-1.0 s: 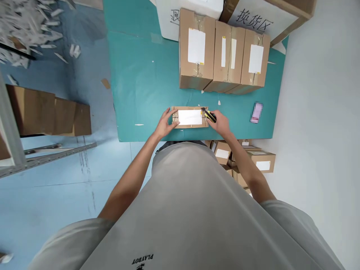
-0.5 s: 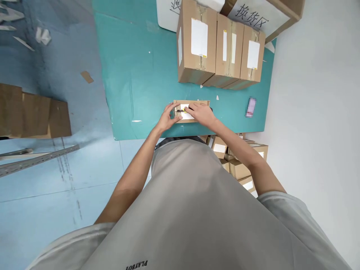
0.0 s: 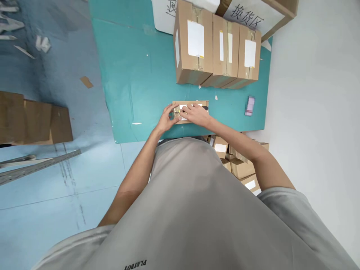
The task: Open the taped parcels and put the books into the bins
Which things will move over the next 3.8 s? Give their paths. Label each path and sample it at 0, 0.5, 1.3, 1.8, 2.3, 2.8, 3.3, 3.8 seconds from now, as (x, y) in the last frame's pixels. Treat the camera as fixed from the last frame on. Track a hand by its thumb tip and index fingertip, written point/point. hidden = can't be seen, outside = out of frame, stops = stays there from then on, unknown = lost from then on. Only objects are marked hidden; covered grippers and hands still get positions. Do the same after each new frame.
small cardboard parcel: (191, 113) (190, 112) (185, 113) (205, 107) (208, 106) (209, 107) (208, 103) (205, 100)
yellow and black utility knife: (188, 111) (223, 107) (210, 113) (221, 100) (203, 117) (200, 114) (202, 116) (212, 120)
left hand: (181, 119)/(178, 105) (181, 116)/(175, 105) (167, 115)/(159, 107) (193, 103)/(191, 100) (197, 103)/(194, 102) (196, 104)/(196, 104) (195, 103)/(195, 104) (192, 98)/(190, 100)
right hand: (186, 113)/(183, 115) (216, 111)/(211, 113) (202, 107)/(204, 112) (217, 101)/(218, 103) (205, 122)/(203, 113) (204, 122)/(201, 112) (210, 125)/(206, 115) (217, 124)/(214, 115)

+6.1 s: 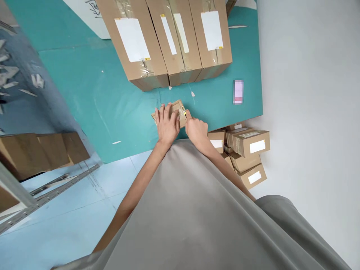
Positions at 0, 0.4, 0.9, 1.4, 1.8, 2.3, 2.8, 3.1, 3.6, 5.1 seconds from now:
yellow and black utility knife: (186, 115) (190, 119) (188, 116) (193, 119) (192, 118) (193, 124) (190, 119) (190, 118) (191, 117) hidden
left hand: (181, 117)/(180, 109) (181, 118)/(182, 111) (179, 118)/(181, 112) (179, 120)/(182, 110) (179, 120)/(180, 109) (178, 119)/(179, 108) (179, 120)/(179, 108) (180, 120)/(180, 108) (183, 120)/(183, 107) (163, 126)/(152, 114)
right hand: (190, 122)/(188, 108) (193, 127)/(193, 111) (192, 122)/(192, 110) (194, 124)/(195, 111) (194, 121)/(191, 113) (196, 128)/(193, 120) (193, 122)/(191, 111) (193, 122)/(190, 111) (195, 124)/(193, 114) unknown

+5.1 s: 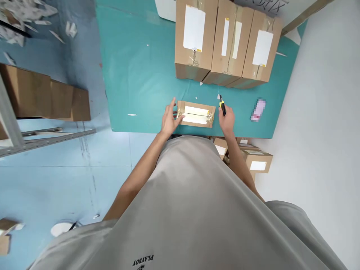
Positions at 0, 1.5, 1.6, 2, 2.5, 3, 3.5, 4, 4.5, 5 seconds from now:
small cardboard parcel: (196, 115) (195, 114) (196, 115) (185, 113) (198, 111) (200, 112) (200, 111) (199, 113) stops
yellow and black utility knife: hidden hidden (226, 121) (222, 113) (222, 110) (199, 121) (189, 118) (186, 125) (215, 120) (218, 114)
left hand: (184, 116)/(177, 101) (182, 114)/(182, 105) (182, 114)/(182, 105) (168, 109)/(166, 101) (185, 114)/(183, 107) (189, 105)/(187, 100) (189, 105)/(188, 101) (187, 105)/(187, 102) (188, 115)/(184, 102) (190, 119)/(187, 102)

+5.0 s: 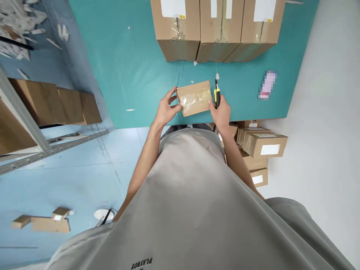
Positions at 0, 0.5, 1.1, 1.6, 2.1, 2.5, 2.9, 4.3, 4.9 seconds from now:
yellow and black utility knife: (217, 95) (215, 96) (186, 113) (178, 112) (198, 114) (220, 103) (218, 104) (239, 102) (235, 100)
left hand: (184, 105)/(179, 86) (187, 102)/(180, 84) (186, 96)/(181, 90) (185, 97)/(182, 92) (185, 95)/(181, 86) (212, 110)/(214, 97) (208, 109)/(213, 96) (196, 101)/(189, 82) (180, 106)/(183, 96)
right hand: (209, 98)/(213, 99) (208, 99)/(211, 95) (190, 119)/(189, 107) (186, 119)/(187, 109) (200, 119)/(200, 108) (217, 108)/(217, 99) (215, 109)/(215, 99) (235, 105)/(240, 100) (203, 100)/(213, 87)

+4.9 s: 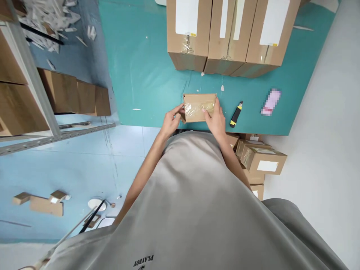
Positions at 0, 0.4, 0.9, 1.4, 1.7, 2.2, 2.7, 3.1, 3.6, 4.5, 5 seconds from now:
small cardboard parcel: (199, 107) (209, 105) (183, 106) (180, 109) (180, 107) (180, 108) (181, 105) (180, 107) (180, 106) (180, 113) (180, 113)
white foam wrapping sheet: hidden (183, 107) (183, 107) (183, 107) (183, 107) (183, 107) (183, 107) (178, 105) (195, 110) (231, 85) (214, 94)
left hand: (181, 113)/(186, 104) (195, 116)/(196, 112) (182, 118)/(187, 110) (171, 124)/(177, 125) (174, 125)/(176, 119) (170, 106)/(168, 91) (165, 98)/(163, 88) (166, 104)/(173, 97) (179, 108)/(187, 97) (179, 102)/(183, 99) (177, 105)/(177, 104)
right hand: (205, 110)/(216, 99) (224, 104)/(227, 97) (207, 106)/(209, 100) (198, 96)/(199, 96) (197, 88)/(202, 87) (186, 112)/(187, 112) (210, 107)/(205, 105) (187, 107)/(190, 96) (206, 104)/(204, 101) (240, 111)/(240, 101) (216, 118)/(214, 112)

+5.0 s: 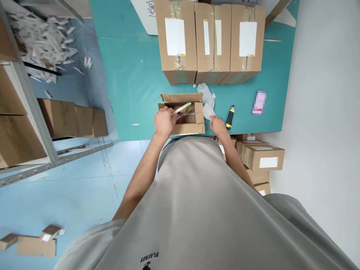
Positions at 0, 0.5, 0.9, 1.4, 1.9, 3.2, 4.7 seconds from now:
white foam wrapping sheet: (207, 101) (220, 107) stops
yellow and pink book: (182, 111) (181, 103) (174, 100) (178, 108) (179, 115) (203, 107) (198, 96)
green and yellow book: (182, 110) (164, 99) (150, 95) (160, 109) (160, 113) (186, 110) (190, 97)
left hand: (175, 114)/(175, 114) (174, 114)/(171, 113) (160, 107)/(161, 103) (158, 118)/(161, 107) (165, 124)/(170, 116) (190, 115)/(194, 111) (192, 114)/(197, 107)
right hand: (212, 122)/(209, 117) (183, 109)/(192, 108) (179, 105)/(188, 102) (174, 111)/(179, 116) (184, 118)/(187, 114) (217, 106)/(208, 109) (196, 109)/(193, 105)

